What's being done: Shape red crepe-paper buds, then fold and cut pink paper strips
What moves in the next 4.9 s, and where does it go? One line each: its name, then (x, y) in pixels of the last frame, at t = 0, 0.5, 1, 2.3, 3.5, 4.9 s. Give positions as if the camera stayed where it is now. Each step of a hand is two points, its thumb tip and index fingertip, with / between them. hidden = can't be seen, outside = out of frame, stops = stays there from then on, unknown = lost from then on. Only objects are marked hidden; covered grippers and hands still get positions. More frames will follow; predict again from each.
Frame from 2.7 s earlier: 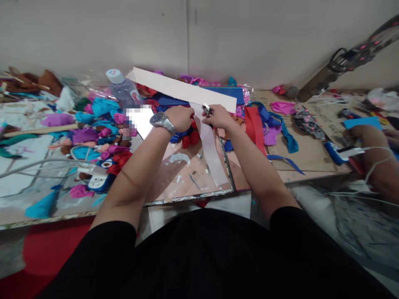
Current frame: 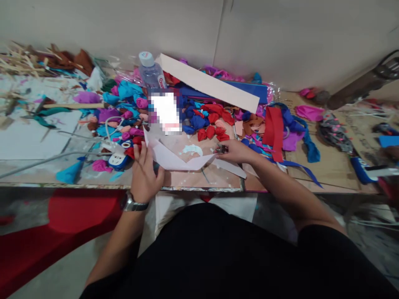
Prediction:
pale pink paper strip: (181, 163) (181, 168) (173, 166) (185, 164) (177, 150) (171, 142)
small thread snips: (221, 149) (216, 144) (238, 135) (234, 132) stops
left hand: (162, 168)/(151, 142) (160, 177)/(145, 151) (213, 172)/(215, 154) (200, 150)/(207, 141) unknown
right hand: (216, 157)/(217, 154) (212, 152)/(211, 145) (235, 141)/(232, 132) (226, 145)/(229, 146) (221, 158)/(222, 156) (215, 155)/(216, 154)

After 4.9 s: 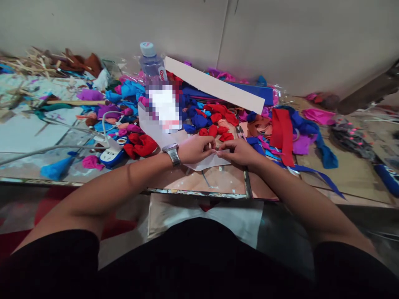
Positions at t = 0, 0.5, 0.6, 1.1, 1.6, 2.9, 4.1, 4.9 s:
pale pink paper strip: (170, 140) (170, 139) (169, 138) (165, 135) (179, 148) (174, 140) stops
left hand: (215, 151)/(213, 151) (213, 152)/(203, 155) (212, 151)/(202, 155) (217, 159)/(203, 159) (188, 150)/(174, 153) (204, 158)/(213, 144) (210, 161)/(216, 156) (212, 161)/(215, 156)
right hand: (217, 155)/(218, 155) (219, 153)/(217, 151) (220, 153)/(217, 148) (223, 147)/(222, 143) (234, 148)/(227, 141) (222, 152)/(218, 146) (221, 153)/(221, 154) (223, 153)/(221, 155)

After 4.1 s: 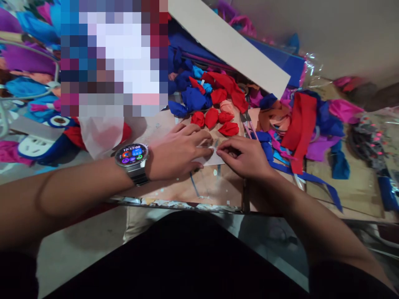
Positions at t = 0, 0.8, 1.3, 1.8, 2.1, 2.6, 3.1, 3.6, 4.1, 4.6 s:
left hand: (203, 162)/(212, 155) (206, 163)/(210, 155) (198, 158)/(211, 155) (201, 161)/(210, 157) (202, 161)/(211, 158) (202, 161)/(210, 158) (201, 159)/(213, 152) (200, 161)/(215, 154) (200, 161)/(216, 146) (201, 161)/(210, 154)
right hand: (218, 152)/(219, 152) (221, 152)/(218, 154) (222, 155)/(216, 153) (220, 155)/(215, 152) (218, 155)/(215, 151) (215, 155)/(215, 152) (214, 154)/(218, 152) (223, 150)/(216, 153) (225, 156)/(212, 157) (224, 155)/(212, 156)

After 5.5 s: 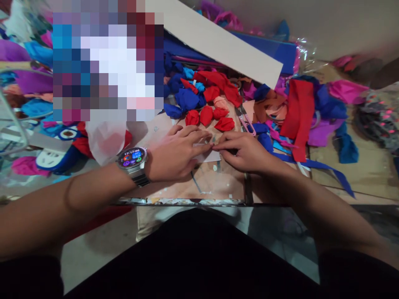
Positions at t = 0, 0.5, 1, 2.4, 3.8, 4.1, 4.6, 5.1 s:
left hand: (197, 158)/(213, 148) (197, 158)/(213, 148) (197, 158)/(212, 148) (201, 157)/(208, 155) (206, 150)/(212, 137) (198, 144)/(212, 134) (203, 147)/(212, 139) (206, 159)/(214, 150)
right hand: (222, 150)/(211, 153) (227, 150)/(219, 155) (227, 149)/(219, 153) (219, 147)/(215, 147) (218, 145)/(217, 145) (217, 148)/(215, 146) (218, 146)/(215, 146) (219, 142)/(217, 140)

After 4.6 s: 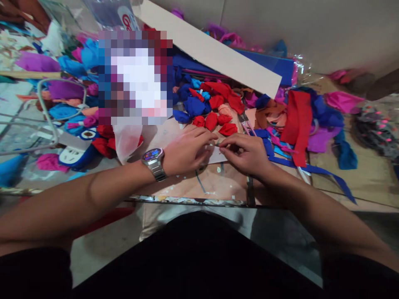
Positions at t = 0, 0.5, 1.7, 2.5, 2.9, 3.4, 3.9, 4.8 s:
pale pink paper strip: (164, 135) (163, 138) (161, 143) stops
left hand: (209, 149)/(217, 142) (211, 161)/(218, 153) (212, 165)/(219, 160) (211, 164)/(218, 159) (211, 164)/(217, 158) (213, 166)/(220, 161) (212, 166)/(218, 160) (212, 165)/(218, 158)

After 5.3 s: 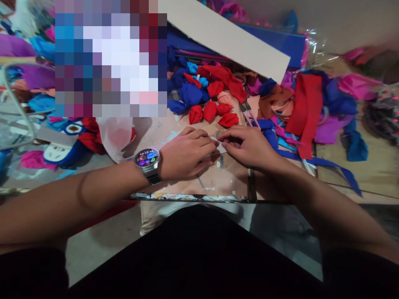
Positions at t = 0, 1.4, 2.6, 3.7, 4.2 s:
left hand: (212, 160)/(217, 153) (210, 155)/(211, 150) (210, 157)/(214, 147) stops

